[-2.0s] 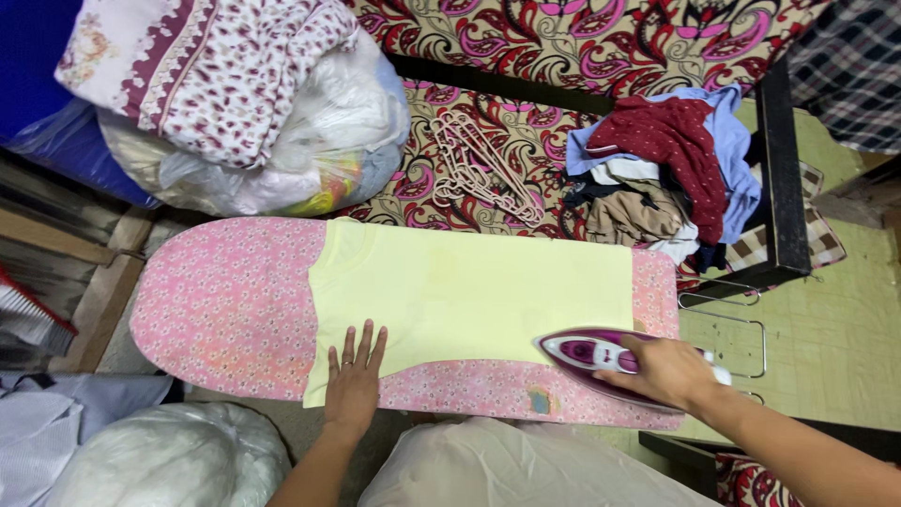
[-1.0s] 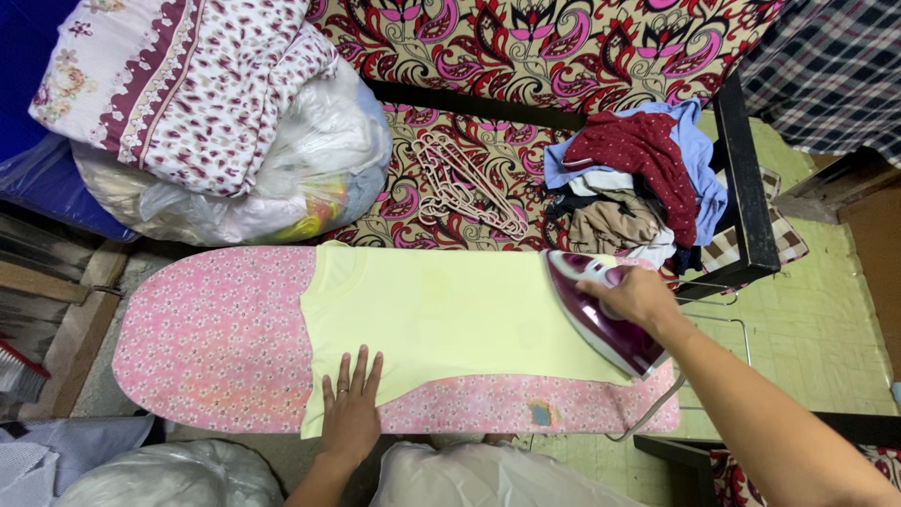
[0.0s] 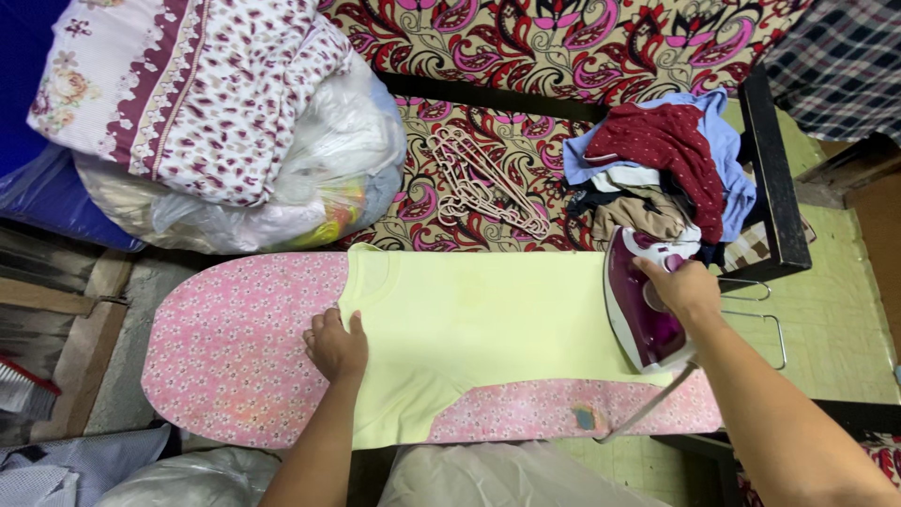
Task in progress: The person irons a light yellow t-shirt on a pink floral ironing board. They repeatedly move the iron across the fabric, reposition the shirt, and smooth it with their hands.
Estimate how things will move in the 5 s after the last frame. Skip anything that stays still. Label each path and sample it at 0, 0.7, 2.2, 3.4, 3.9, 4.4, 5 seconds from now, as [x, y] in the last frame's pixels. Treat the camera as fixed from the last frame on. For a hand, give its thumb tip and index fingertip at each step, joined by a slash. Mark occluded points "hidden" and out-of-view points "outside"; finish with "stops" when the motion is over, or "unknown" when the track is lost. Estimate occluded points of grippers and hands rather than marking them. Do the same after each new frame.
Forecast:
purple and white iron: [648, 299] [433, 315] [405, 329] [479, 354] [644, 290] [620, 371] [749, 342]
light yellow t-shirt: [481, 321] [518, 320] [499, 296] [492, 298] [481, 320] [491, 318] [491, 324]
left hand: [358, 315]/[340, 314] [338, 301]/[332, 311] [356, 376]/[345, 382] stops
right hand: [634, 263]/[671, 281] [392, 305]/[427, 289] [369, 354]/[390, 322] [447, 368]/[477, 341] [628, 268]/[669, 278] [614, 378]/[638, 364] [751, 314]/[784, 330]

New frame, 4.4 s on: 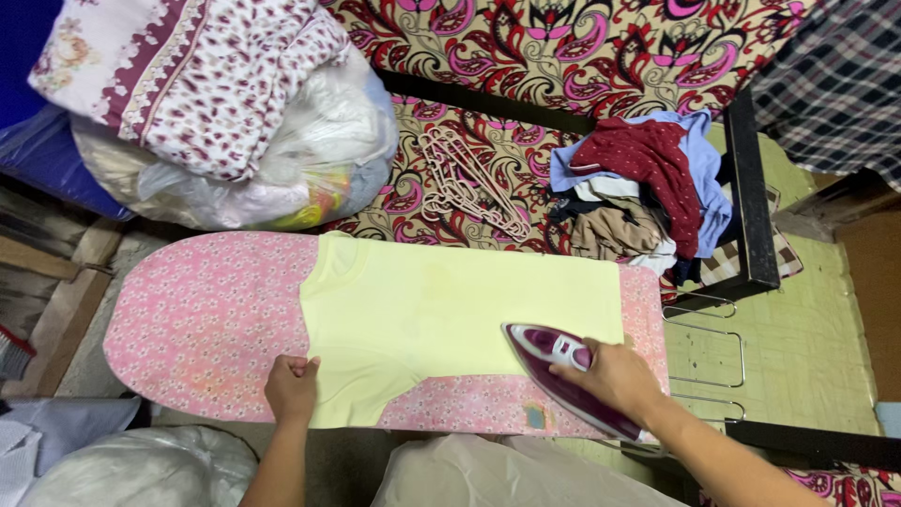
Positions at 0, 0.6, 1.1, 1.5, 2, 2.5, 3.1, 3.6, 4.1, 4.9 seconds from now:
purple and white iron: [574, 372] [710, 357] [716, 364] stops
light yellow t-shirt: [458, 313] [460, 319] [467, 320] [464, 321] [471, 330] [470, 365] [474, 350] stops
left hand: [318, 359]/[303, 369] [320, 356]/[305, 364] [320, 342]/[304, 347] [330, 324]/[308, 330] [308, 340]/[297, 348] [300, 430]/[284, 437] [322, 296]/[292, 288] [333, 256]/[318, 259] [335, 241]/[319, 248] [318, 357]/[300, 375]
right hand: [555, 369]/[583, 360] [703, 325]/[736, 344] [725, 330]/[765, 343] [606, 335]/[628, 344] [637, 356]/[654, 359] [618, 442]/[633, 450] [627, 291]/[632, 296] [612, 259]/[621, 269] [609, 259]/[617, 268] [614, 372]/[629, 380]

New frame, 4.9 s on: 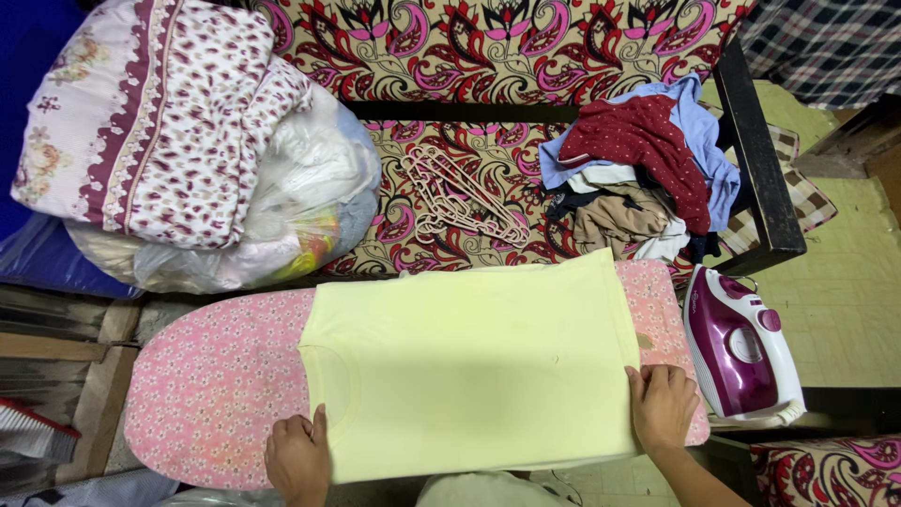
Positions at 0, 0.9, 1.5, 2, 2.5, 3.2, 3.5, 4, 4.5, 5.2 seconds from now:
purple and white iron: [739, 345] [748, 325] [534, 404] [395, 400] [414, 400] [431, 385] [377, 363] [442, 382] [512, 375] [501, 386]
light yellow t-shirt: [473, 369] [473, 366] [455, 362] [453, 343] [455, 337] [466, 347] stops
left hand: [322, 411]/[308, 431] [330, 406]/[308, 411] [316, 404]/[297, 413] [307, 410]/[291, 417] [311, 433]/[293, 433] [220, 471]/[225, 479] outside [197, 484]/[232, 450] [369, 393]/[334, 365] [340, 404]/[295, 390]
right hand: [627, 372]/[645, 376] [752, 323]/[780, 306] [542, 424]/[534, 383] [393, 414]/[391, 377] [408, 412]/[408, 374] [422, 390]/[433, 361] [368, 372]/[377, 338] [437, 391]/[450, 363] [514, 384]/[521, 347] [515, 401]/[495, 363]

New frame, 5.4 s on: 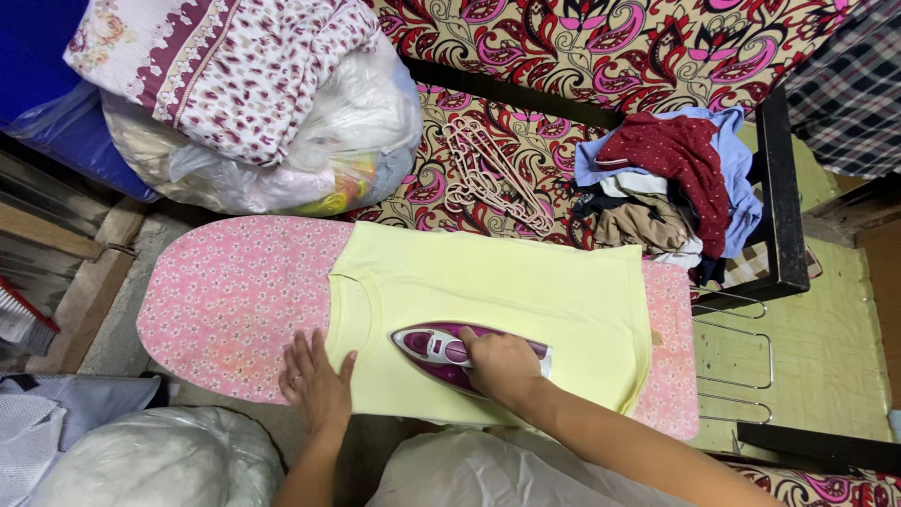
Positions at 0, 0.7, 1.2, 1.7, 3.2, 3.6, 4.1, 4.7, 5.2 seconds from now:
purple and white iron: [462, 356] [657, 386] [608, 403] [617, 419] [643, 375] [653, 349] [643, 398] [634, 312] [621, 411]
light yellow t-shirt: [490, 317] [490, 317] [490, 317] [522, 333] [511, 336] [512, 340] [500, 320] [490, 323] [491, 324]
left hand: [353, 355]/[314, 331] [352, 355]/[309, 330] [464, 297]/[462, 275] [609, 268]/[611, 246] [618, 264]/[612, 250] [618, 265]/[609, 248] [578, 266]/[569, 246] [566, 255]/[555, 246] [563, 255]/[550, 245]
right hand: [479, 367]/[468, 334] [667, 394]/[672, 366] [610, 404]/[633, 390] [618, 415]/[642, 423] [645, 369]/[675, 389] [658, 336]/[687, 360] [641, 389]/[673, 403] [637, 295]/[666, 308] [616, 404]/[642, 415]

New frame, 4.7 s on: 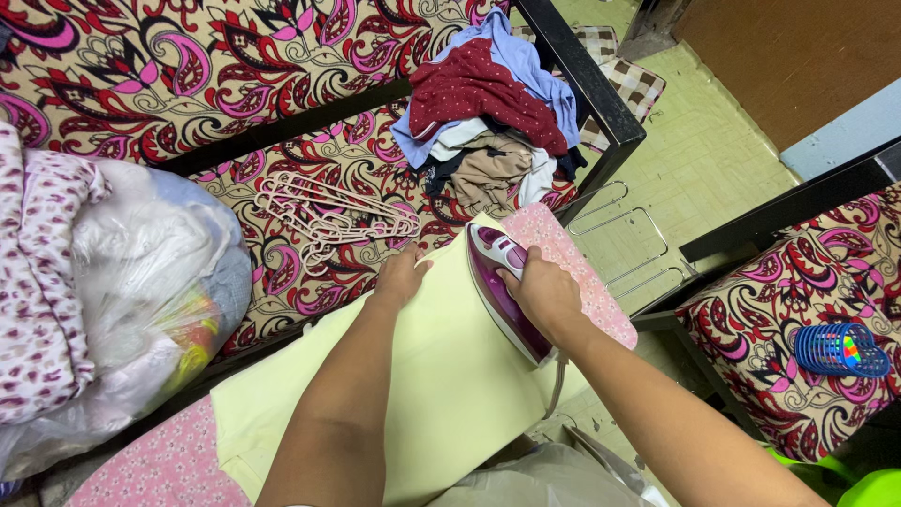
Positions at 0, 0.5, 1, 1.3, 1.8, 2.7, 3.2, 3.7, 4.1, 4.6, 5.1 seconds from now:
purple and white iron: [510, 286] [557, 384] [474, 294] [509, 361] [466, 351] [463, 390] [424, 350] [436, 411] [388, 336] [395, 432] [320, 375]
light yellow t-shirt: [415, 373] [417, 372] [411, 379] [405, 376] [397, 386] [394, 385] [393, 391] [393, 370] [394, 405] [367, 393] [378, 426]
left hand: [431, 263]/[418, 260] [429, 265]/[413, 262] [422, 270]/[410, 264] [404, 282]/[388, 277] [388, 281]/[374, 280] [371, 288]/[360, 287] [358, 320]/[338, 309] [343, 314]/[326, 312] [329, 315]/[324, 310] [215, 404]/[180, 429] [215, 409]/[201, 419]
right hand: [499, 272]/[533, 260] [548, 384]/[577, 371] [462, 282]/[494, 269] [504, 362]/[533, 341] [458, 346]/[488, 328] [461, 390]/[484, 362] [413, 348]/[439, 321] [436, 428]/[442, 387] [368, 336]/[399, 312] [405, 462]/[399, 416] [298, 381]/[325, 343]

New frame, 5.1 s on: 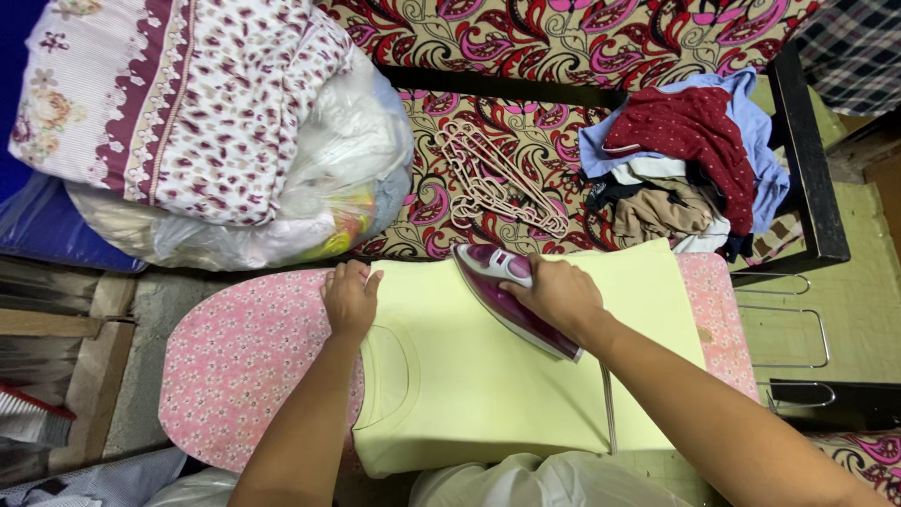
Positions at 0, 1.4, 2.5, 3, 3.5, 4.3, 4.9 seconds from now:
purple and white iron: [517, 296] [475, 338] [431, 339] [419, 329] [425, 339] [418, 323] [584, 340]
light yellow t-shirt: [514, 366] [474, 350] [501, 363] [500, 376] stops
left hand: [381, 274]/[366, 275] [360, 304]/[342, 309] [340, 326]/[335, 326] [367, 366]/[313, 350] [375, 373]/[313, 359] stops
right hand: [503, 289]/[529, 273] [469, 346]/[490, 320] [418, 340]/[443, 315] [406, 330]/[433, 304] [411, 338]/[436, 310] [406, 319]/[428, 293] [580, 337]/[599, 314]

